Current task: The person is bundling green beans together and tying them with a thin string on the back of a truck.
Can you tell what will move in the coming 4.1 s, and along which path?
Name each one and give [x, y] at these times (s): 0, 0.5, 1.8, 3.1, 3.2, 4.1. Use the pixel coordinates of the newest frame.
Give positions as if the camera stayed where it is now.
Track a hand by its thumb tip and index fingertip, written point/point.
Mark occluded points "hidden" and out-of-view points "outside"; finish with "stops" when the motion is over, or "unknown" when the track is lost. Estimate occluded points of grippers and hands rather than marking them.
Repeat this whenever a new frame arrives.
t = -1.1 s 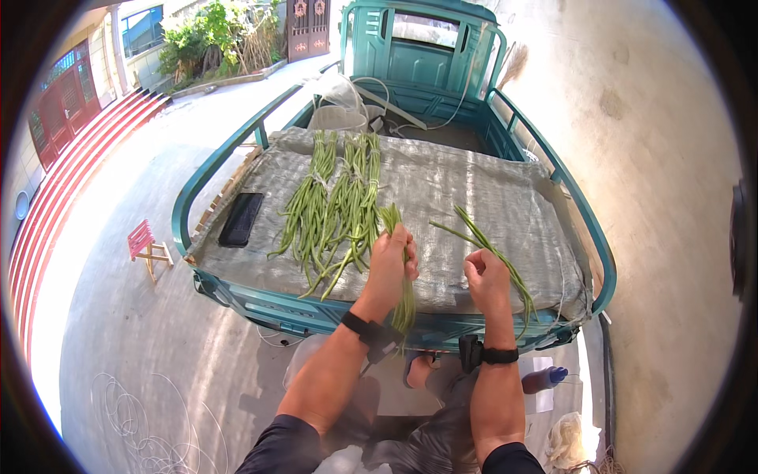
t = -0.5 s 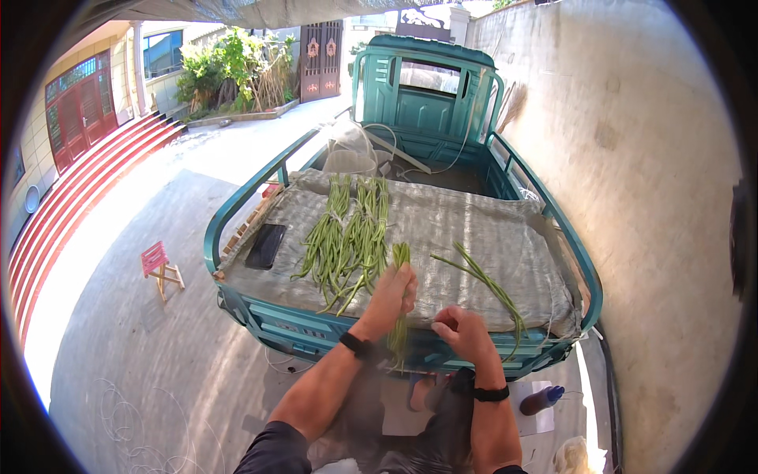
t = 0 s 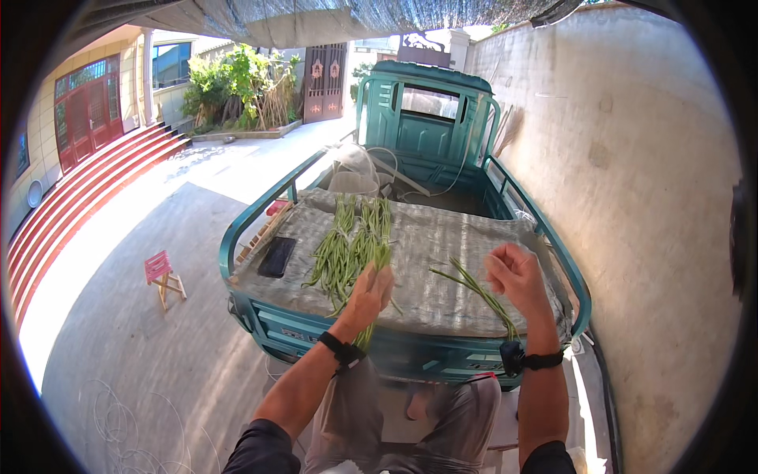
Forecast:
handful of long green beans: [372, 296] [369, 329] [348, 452] [308, 441] [306, 438] outside
left hand: [384, 268]/[386, 278] [388, 306]/[391, 304] [380, 446]/[369, 439] [333, 435]/[327, 428] [329, 432]/[326, 425] outside/[351, 465]
right hand: [488, 254]/[488, 261] [502, 347]/[508, 338] [450, 472]/[466, 462] outside/[441, 469] [428, 473]/[440, 467] [418, 460]/[429, 459]

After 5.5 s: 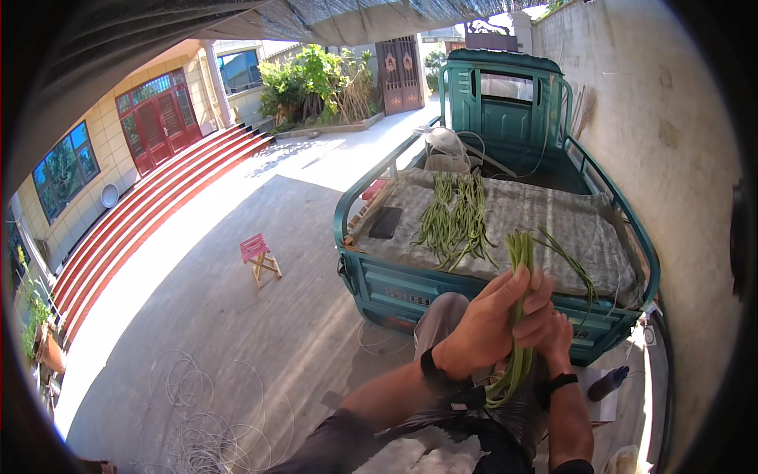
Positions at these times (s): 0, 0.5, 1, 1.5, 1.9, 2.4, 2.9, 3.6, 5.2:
handful of long green beans: [520, 320] [499, 339] [477, 337] [491, 343] [474, 340] [460, 342] [449, 341] [459, 303] [509, 272]
left hand: [518, 258]/[535, 285] [505, 294]/[512, 326] [478, 292]/[489, 316] [501, 308]/[504, 336] [480, 304]/[489, 331] [467, 305]/[476, 331] [459, 308]/[468, 331] [463, 282]/[471, 298] [509, 258]/[514, 263]
right hand: [536, 321]/[543, 320] [538, 318]/[545, 319] [534, 316]/[541, 316] [537, 316]/[544, 316] [531, 315]/[538, 315] [526, 315]/[533, 315] [519, 317]/[525, 316] [511, 305]/[517, 303] [521, 281]/[525, 280]

